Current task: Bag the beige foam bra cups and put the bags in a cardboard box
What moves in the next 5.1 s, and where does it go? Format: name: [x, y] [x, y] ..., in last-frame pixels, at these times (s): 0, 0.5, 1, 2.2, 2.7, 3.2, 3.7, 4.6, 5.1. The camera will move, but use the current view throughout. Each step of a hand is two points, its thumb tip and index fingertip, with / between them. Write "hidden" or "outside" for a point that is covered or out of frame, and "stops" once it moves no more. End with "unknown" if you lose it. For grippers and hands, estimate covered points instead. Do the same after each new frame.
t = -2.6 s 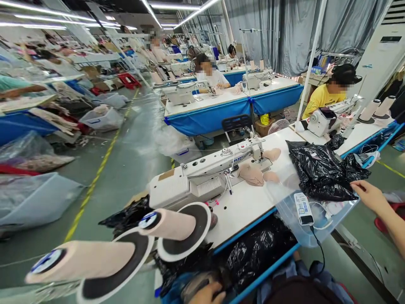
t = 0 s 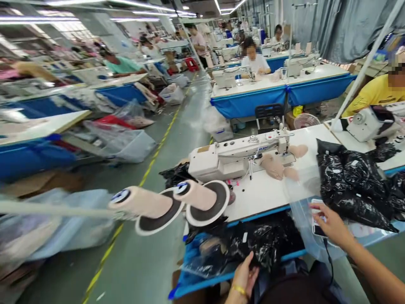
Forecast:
black plastic bag with white label: [256, 243] [261, 233] hidden [249, 235] [248, 243] [242, 237] [242, 236] [243, 229] [243, 229]
large black plastic bag: [342, 176] [347, 181] [349, 179] [294, 219] [285, 231] [285, 231] [285, 231] hidden hidden
oblong black plastic bag: [361, 209] [361, 209] [361, 209] [361, 209] [349, 202] [318, 205] [280, 209] hidden hidden
small black bag with white label: hidden [390, 185] [390, 185] [390, 185] [390, 185] [390, 185] [390, 185] [389, 192] [372, 199]
right hand: [312, 212]/[310, 206] [337, 183]/[338, 181] [351, 179]/[349, 175] [318, 240]/[308, 222] [356, 215]/[351, 197] unknown

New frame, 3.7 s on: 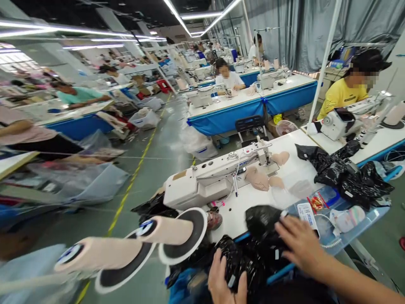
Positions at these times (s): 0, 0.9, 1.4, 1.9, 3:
black plastic bag with white label: [233, 262] [234, 253] stops
oblong black plastic bag: [266, 224] hidden hidden hidden [242, 267]
small black bag with white label: [361, 186] [359, 186] [343, 196] [330, 203] [282, 268]
right hand: [291, 252]/[276, 228] [370, 178]/[363, 179] [357, 183]/[351, 182] unknown

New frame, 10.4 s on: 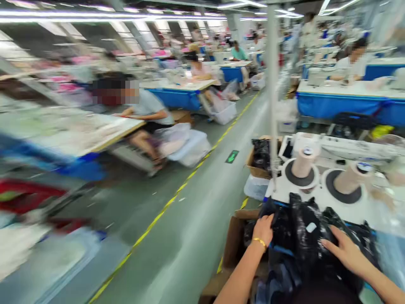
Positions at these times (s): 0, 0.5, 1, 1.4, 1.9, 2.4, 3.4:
oblong black plastic bag: [310, 232] [334, 242] [336, 239] [336, 239] hidden hidden hidden
small black bag with white label: [275, 221] [277, 213] [279, 206] [285, 210] hidden hidden hidden
beige foam bra cup: hidden [383, 197] [383, 197] [383, 197] [376, 194] [384, 188] [400, 192]
right hand: [323, 238]/[322, 231] [366, 247]/[360, 236] outside [382, 204]/[384, 200] [379, 198]/[377, 196] [389, 193]/[384, 194] outside/[396, 191]

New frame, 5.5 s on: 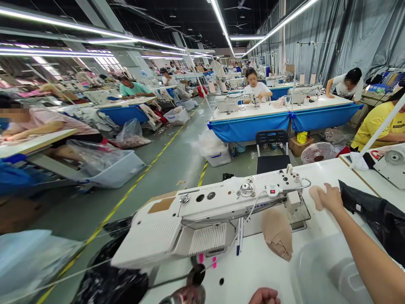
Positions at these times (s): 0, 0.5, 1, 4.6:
right hand: [317, 191]/[321, 186] [347, 225]/[344, 211] outside unknown

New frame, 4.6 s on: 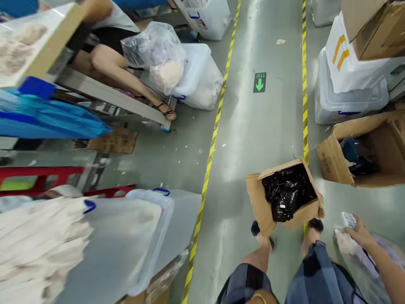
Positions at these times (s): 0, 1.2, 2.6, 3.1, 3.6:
small black plastic bag: hidden [280, 191] [240, 205] hidden hidden
knotted black bag with white label: [285, 205] [285, 205] hidden hidden [257, 192]
right hand: [345, 224]/[349, 216] [286, 216]/[280, 211] unknown

